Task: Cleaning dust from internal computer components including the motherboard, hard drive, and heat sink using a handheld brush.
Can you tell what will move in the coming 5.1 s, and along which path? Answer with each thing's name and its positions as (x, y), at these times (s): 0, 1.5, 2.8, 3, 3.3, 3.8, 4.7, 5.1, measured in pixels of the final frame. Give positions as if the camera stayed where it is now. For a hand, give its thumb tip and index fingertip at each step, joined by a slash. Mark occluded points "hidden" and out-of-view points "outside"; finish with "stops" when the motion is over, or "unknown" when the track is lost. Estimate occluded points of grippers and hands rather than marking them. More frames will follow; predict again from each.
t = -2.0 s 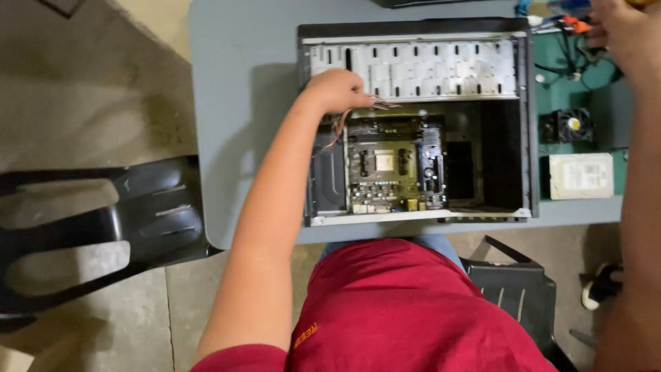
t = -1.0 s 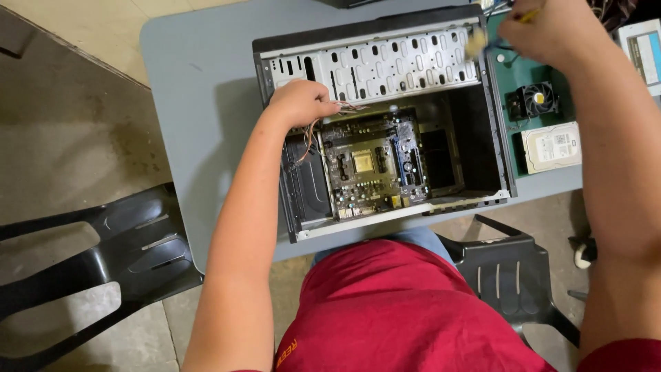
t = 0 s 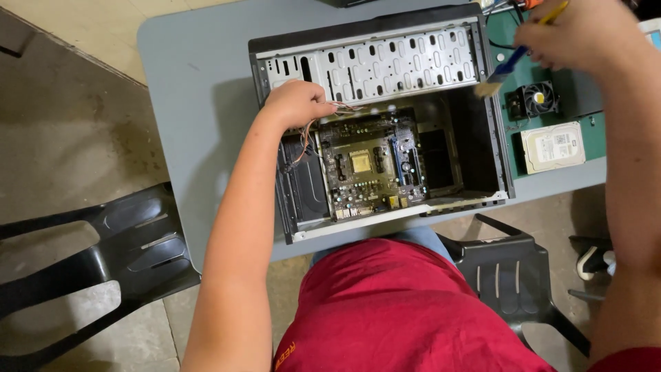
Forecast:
blue and yellow handled brush: (519, 51) (559, 129) (501, 11) (519, 55) (556, 162) (567, 176) (588, 202) (554, 227)
right hand: (523, 34)/(534, 45) (578, 100)/(565, 130) (542, 12)/(542, 12) (532, 31)/(545, 62) (566, 140)/(567, 171) (571, 53)/(561, 69) (615, 199)/(594, 204) (571, 223)/(574, 251)

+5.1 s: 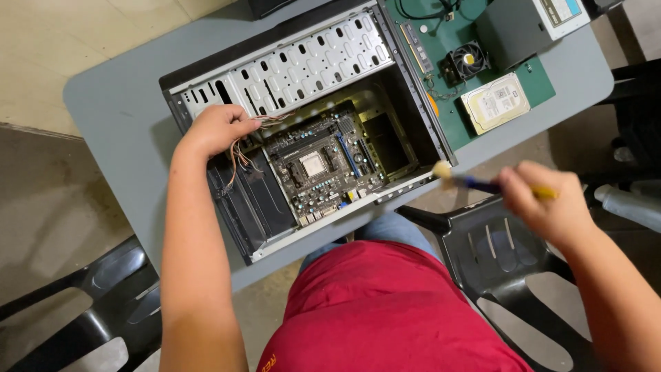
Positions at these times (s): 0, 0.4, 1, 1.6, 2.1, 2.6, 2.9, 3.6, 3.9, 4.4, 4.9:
blue and yellow handled brush: (491, 185) (488, 194) (535, 175) (368, 124) (288, 190) (280, 180) (292, 191) (359, 117) (322, 153) (284, 194) (368, 151)
right hand: (504, 178)/(514, 204) (503, 201)/(510, 219) (552, 168)/(550, 188) (357, 91)/(363, 112) (287, 173)/(291, 176) (282, 157)/(284, 165) (287, 170)/(293, 175) (344, 94)/(354, 107) (303, 136)/(316, 148) (282, 177)/(285, 182) (356, 128)/(365, 136)

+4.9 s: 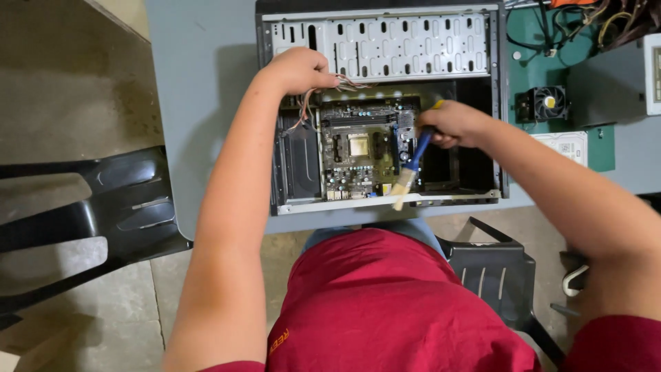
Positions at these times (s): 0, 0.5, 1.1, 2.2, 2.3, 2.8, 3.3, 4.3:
blue and yellow handled brush: (419, 152) (350, 140) (325, 115) hidden hidden (300, 124) (311, 101) (326, 42)
bundle of thin multicolored wires: (314, 90) (313, 89) (312, 92) (348, 98) (354, 97) (334, 133) (338, 135) (347, 115)
left hand: (338, 82)/(313, 83) (337, 84)/(317, 88) (336, 84)/(318, 85) (339, 102)/(337, 103) (348, 92)/(342, 96) (360, 110)/(357, 101) (363, 110)/(361, 101) (334, 136)/(333, 130)
right hand: (418, 125)/(423, 136) (372, 124)/(368, 132) (346, 105)/(340, 115) (329, 133)/(322, 131) (324, 133)/(317, 131) (358, 135)/(352, 138) (345, 144)/(342, 153) (339, 67)/(358, 68)

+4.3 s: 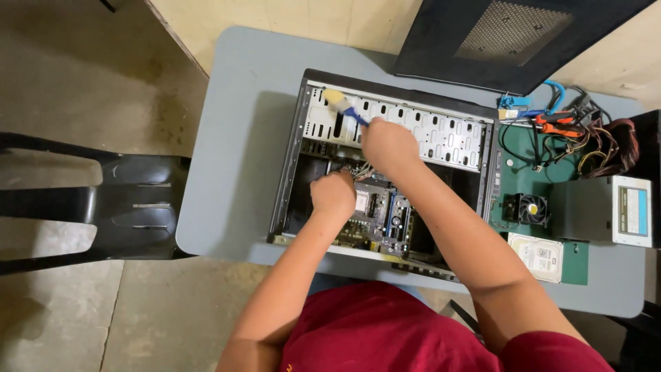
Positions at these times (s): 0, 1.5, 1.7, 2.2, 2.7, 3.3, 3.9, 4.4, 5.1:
blue and yellow handled brush: (354, 115) (338, 131) (336, 141) (376, 117) (331, 124) (375, 122) (490, 144) (329, 119) (467, 138)
bundle of thin multicolored wires: (356, 175) (352, 177) (343, 174) (365, 175) (351, 177) (365, 176) (364, 175) (354, 177) (361, 176)
left hand: (341, 189)/(342, 184) (347, 192)/(347, 193) (349, 192)/(350, 197) (349, 193)/(347, 191) (351, 195)/(351, 202) (350, 191)/(349, 184) (348, 192)/(343, 185) stops
right hand: (360, 136)/(375, 140) (349, 150)/(363, 152) (348, 159)/(360, 162) (386, 120)/(381, 105) (338, 155)/(335, 143) (384, 153)/(383, 143) (490, 174)/(493, 166) (339, 147)/(334, 133) (478, 166)/(477, 158)

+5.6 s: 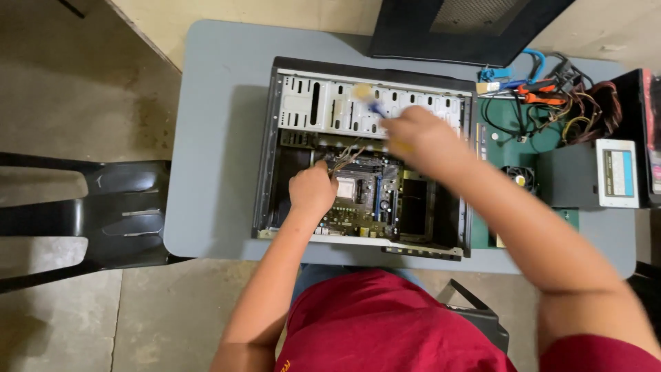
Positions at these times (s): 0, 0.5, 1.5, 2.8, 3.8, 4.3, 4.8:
blue and yellow handled brush: (379, 113) (316, 100) (466, 112) (339, 104) (364, 94) (323, 86) (308, 119)
bundle of thin multicolored wires: (341, 163) (329, 169) (334, 164) (332, 167) (335, 164) stops
right hand: (388, 141)/(386, 131) (322, 124)/(319, 112) (474, 126)/(467, 111) (344, 126)/(342, 117) (373, 108)/(369, 101) (327, 91)/(325, 85) (310, 129)/(315, 132)

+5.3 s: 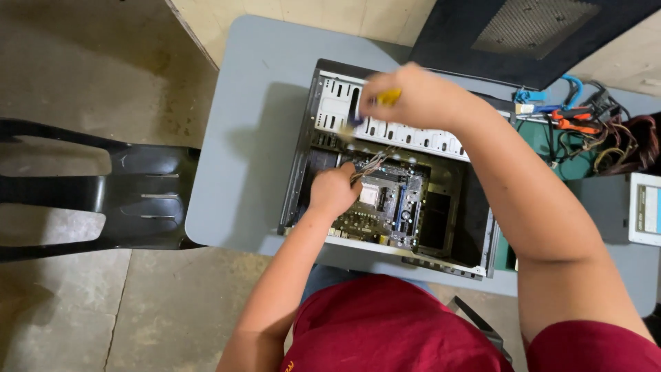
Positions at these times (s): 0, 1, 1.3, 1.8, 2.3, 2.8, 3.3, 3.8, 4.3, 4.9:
blue and yellow handled brush: (365, 113) (373, 105) (409, 127) (535, 122) (435, 122) (405, 91) (521, 113) (378, 91) (518, 102) (407, 123)
right hand: (366, 111)/(365, 114) (387, 91)/(383, 95) (424, 119)/(420, 117) (556, 114)/(554, 126) (457, 117)/(449, 118) (417, 78)/(414, 84) (546, 97)/(538, 112) (388, 85)/(385, 89) (535, 102)/(529, 96) (413, 146)/(405, 135)

